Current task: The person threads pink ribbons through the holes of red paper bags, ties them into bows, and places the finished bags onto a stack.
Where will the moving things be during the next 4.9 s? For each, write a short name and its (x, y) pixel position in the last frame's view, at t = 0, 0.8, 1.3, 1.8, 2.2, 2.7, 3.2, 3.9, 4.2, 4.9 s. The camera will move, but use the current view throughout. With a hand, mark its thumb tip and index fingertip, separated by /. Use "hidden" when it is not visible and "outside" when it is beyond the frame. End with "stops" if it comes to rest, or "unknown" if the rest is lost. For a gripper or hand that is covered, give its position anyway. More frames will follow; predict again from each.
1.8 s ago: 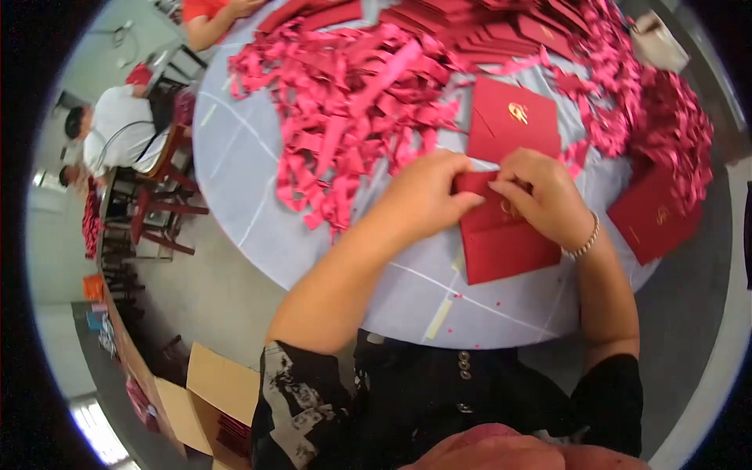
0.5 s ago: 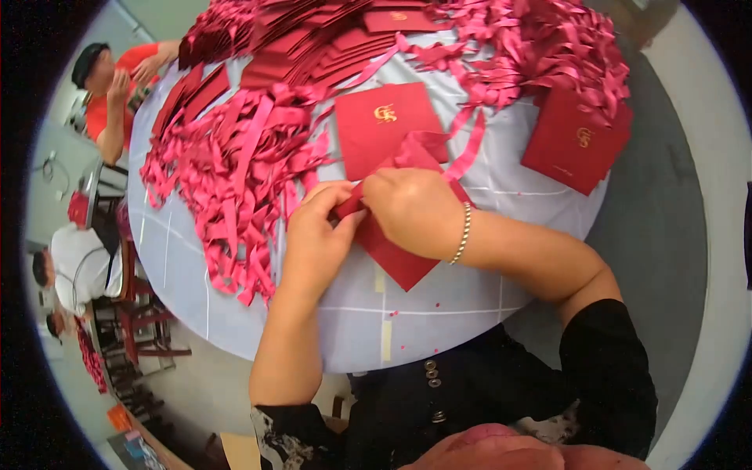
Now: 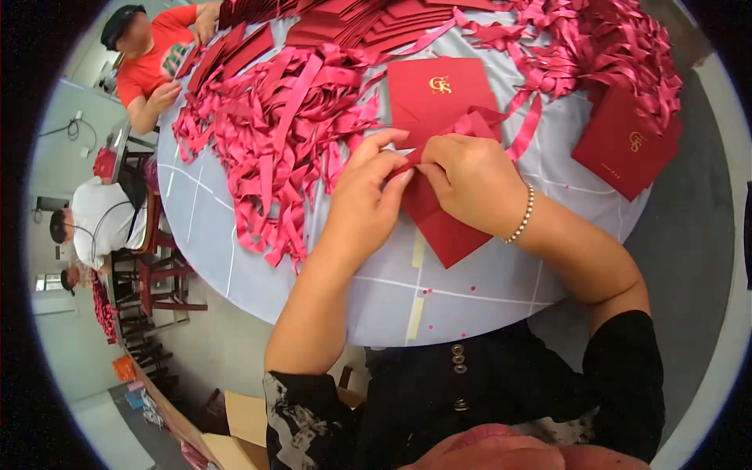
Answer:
red paper bag with gold logo: (449, 215) (450, 212) (469, 234) (463, 227) (454, 221) (467, 222) (476, 223) (459, 213) (452, 221) (458, 232)
pink satin ribbon: (475, 123) (484, 110) (476, 156) (468, 196) (453, 199) (458, 204) (455, 199) (453, 213) (455, 200) (478, 223)
left hand: (402, 176)/(406, 167) (409, 181)/(411, 164) (437, 201)/(433, 191) (418, 203)/(410, 200) (417, 200)/(407, 187) (419, 194)/(412, 182) (429, 200)/(423, 193) (405, 193)/(395, 181) (390, 180)/(374, 185) (435, 201)/(423, 192)
right hand: (425, 170)/(430, 168) (430, 166)/(430, 154) (457, 199)/(443, 182) (446, 175)/(457, 170) (417, 140)/(439, 144) (447, 184)/(444, 164) (445, 171)/(450, 160) (415, 88)/(432, 75) (478, 210)/(485, 198) (524, 232)/(533, 219)

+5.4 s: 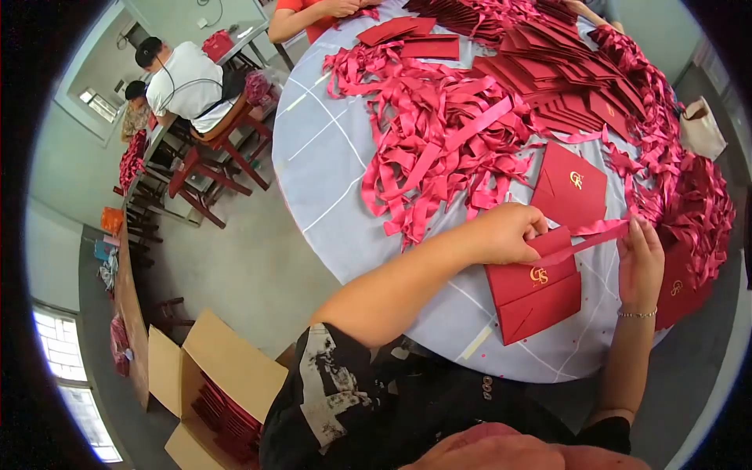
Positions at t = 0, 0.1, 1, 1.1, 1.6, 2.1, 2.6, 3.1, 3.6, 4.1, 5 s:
red paper bag with gold logo: (535, 286) (533, 284) (535, 274) (535, 276) (538, 282) (532, 292) (533, 290) (533, 288) (528, 322) (520, 325) (538, 335)
pink satin ribbon: (576, 248) (568, 236) (557, 285) (558, 285) (537, 282) (545, 285) (544, 286) (550, 292) (546, 342) (515, 350) (543, 332)
left hand: (533, 262)/(539, 240) (530, 261)/(535, 243) (536, 241)/(535, 229) (538, 242)/(537, 230) (535, 248)/(546, 233) (537, 250)/(539, 240) (545, 251)/(542, 239) (542, 249)/(535, 241) (547, 297)/(545, 289) (537, 306)/(537, 300) (542, 324)/(545, 320)
right hand: (638, 226)/(634, 217) (635, 207)/(628, 197) (560, 238)/(560, 233) (556, 246)/(556, 242) (565, 239)/(564, 243) (562, 244)/(564, 245) (561, 242)/(562, 241) (557, 252)/(558, 255) (573, 272)/(576, 269) (561, 313)/(552, 311) (556, 296)/(558, 289)

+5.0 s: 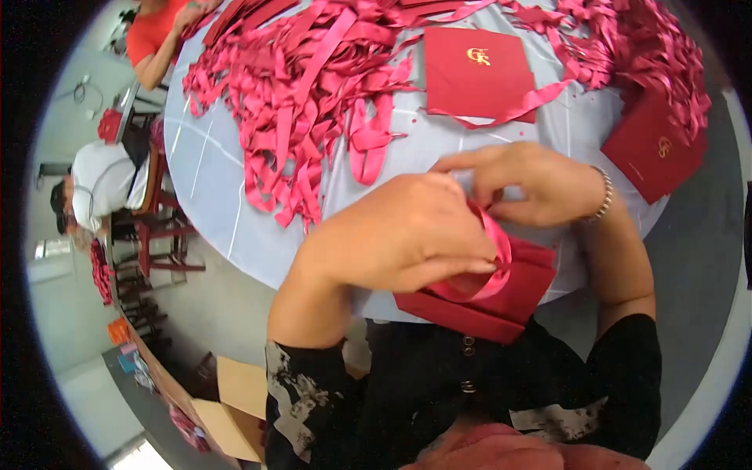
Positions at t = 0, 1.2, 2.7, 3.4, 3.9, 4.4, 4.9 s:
red paper bag with gold logo: (482, 282) (476, 244) (475, 173) (471, 192) (475, 191) (486, 210) (477, 222)
pink satin ribbon: (488, 276) (492, 138) (429, 96) (440, 109) (425, 109) (439, 115) (413, 115)
pink satin ribbon: (529, 103) (529, 103) (523, 106) (520, 98) (524, 96) (575, 120) (560, 140)
left hand: (475, 273)/(478, 264) (479, 206)/(470, 203) (418, 140)/(416, 95) (451, 164)/(430, 137) (457, 164)/(440, 132) (471, 170)/(472, 156) (461, 173)/(457, 137)
right hand: (495, 216)/(493, 208) (502, 132)/(500, 132) (533, 121)/(523, 100) (533, 123)/(521, 83) (538, 104)/(540, 100) (488, 147)/(490, 141) (480, 159)/(461, 163)

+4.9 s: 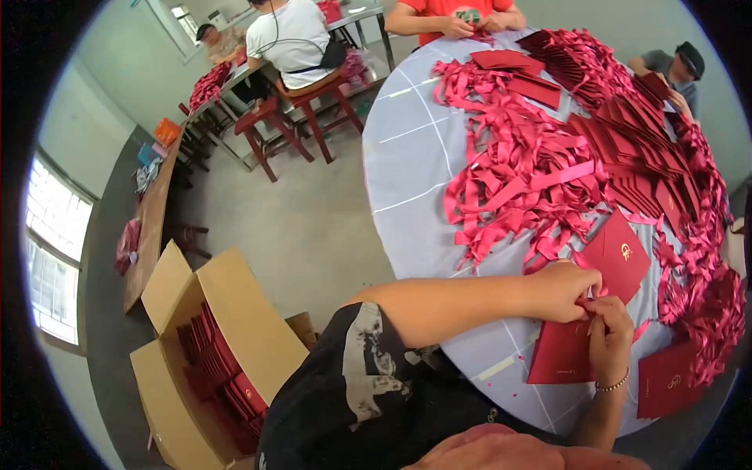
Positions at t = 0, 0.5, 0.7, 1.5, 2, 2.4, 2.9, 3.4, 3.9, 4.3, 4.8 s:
red paper bag with gold logo: (565, 345) (566, 341) (566, 345) (581, 329) (582, 332) (583, 337) (580, 341) (580, 359) (573, 348) (567, 343) (562, 343)
pink satin ribbon: (584, 261) (591, 264) (593, 265) (603, 270) (602, 271) (603, 272) (606, 274) (599, 281) (589, 280) (587, 276) (591, 284)
pink satin ribbon: (640, 330) (641, 328) (643, 328) (643, 335) (644, 340) (648, 335) (648, 332) (650, 322) (600, 325) (586, 318) (610, 328)
left hand: (578, 313)/(592, 292) (575, 307)/(599, 283) (575, 311)/(597, 286) (576, 301)/(584, 285) (575, 305)/(585, 293) (578, 304)/(588, 288) (584, 312)/(594, 299) (586, 337)/(586, 337) (569, 318)/(575, 309) (558, 306)/(562, 297) (579, 315)/(575, 291)
right hand: (597, 313)/(591, 307) (594, 311)/(600, 308) (596, 312)/(601, 312) (593, 305)/(595, 303) (592, 308)/(594, 310) (594, 314)/(596, 308) (595, 311)/(608, 299) (595, 329)/(594, 317) (621, 282)/(632, 283) (604, 335)/(609, 324) (645, 333)/(652, 329)

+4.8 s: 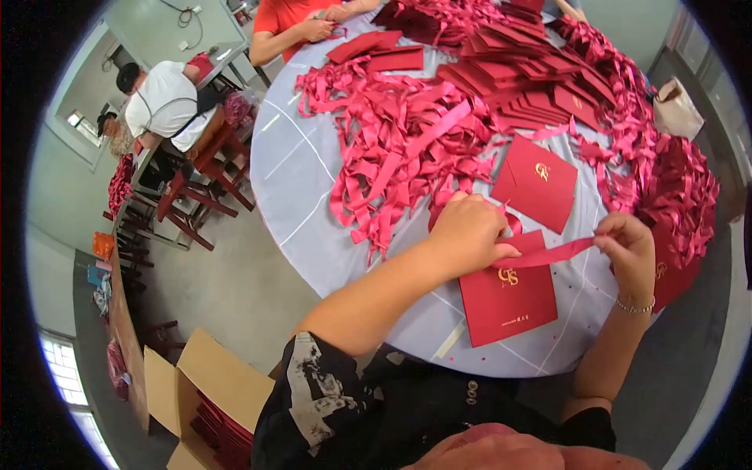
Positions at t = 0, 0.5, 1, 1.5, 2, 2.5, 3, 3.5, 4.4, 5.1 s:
red paper bag with gold logo: (506, 290) (507, 276) (505, 282) (506, 282) (502, 296) (501, 294) (506, 288) (504, 292) (508, 307) (495, 332)
pink satin ribbon: (510, 221) (488, 203) (495, 208) (494, 206) (491, 208) (485, 206) (482, 206) (484, 208) (496, 221) (487, 241)
pink satin ribbon: (550, 255) (529, 262) (517, 261) (519, 255) (511, 264) (507, 267) (515, 267) (515, 282) (530, 288) (524, 333)
left hand: (510, 256)/(496, 235) (503, 249)/(511, 235) (503, 244)/(502, 237) (502, 242)/(502, 235) (503, 250)/(501, 240) (502, 249)/(499, 243) (506, 254)/(498, 239) (505, 266)/(495, 243) (512, 276)/(511, 267) (511, 304)/(509, 294)
right hand: (595, 243)/(601, 235) (564, 226)/(550, 222) (527, 244)/(525, 237) (523, 239)/(526, 237) (525, 244)/(529, 249) (518, 249)/(520, 248) (521, 247)/(525, 243) (518, 246)/(521, 244) (531, 273)/(544, 263) (542, 276)/(533, 267)

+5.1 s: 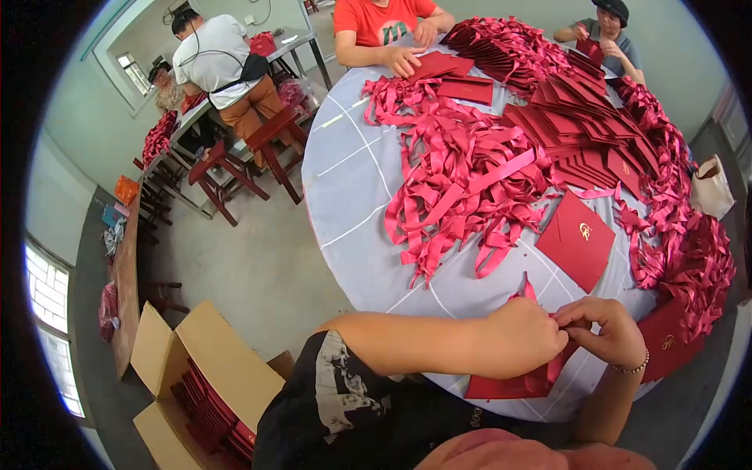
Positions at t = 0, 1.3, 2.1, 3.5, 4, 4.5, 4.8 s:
red paper bag with gold logo: (517, 374) (520, 365) (582, 280) (657, 347) stops
pink satin ribbon: (529, 289) hidden (541, 256) hidden hidden hidden hidden
pink satin ribbon: (543, 378) (578, 310) (560, 217) (675, 338) stops
red paper bag with gold logo: (577, 240) (577, 240) (577, 240) (577, 240) (574, 249) (575, 263) (574, 284)
left hand: (537, 351)/(537, 341) (558, 342)/(544, 331) (542, 220)/(547, 213) (551, 283)/(551, 283) (539, 290)/(545, 267) (541, 292)/(548, 271) (544, 294)/(549, 276)
right hand: (571, 330)/(565, 321) (603, 286)/(605, 270) (602, 300)/(606, 277) (607, 274)/(619, 255) (581, 232)/(600, 202) (586, 250)/(604, 231) (588, 261)/(605, 244)

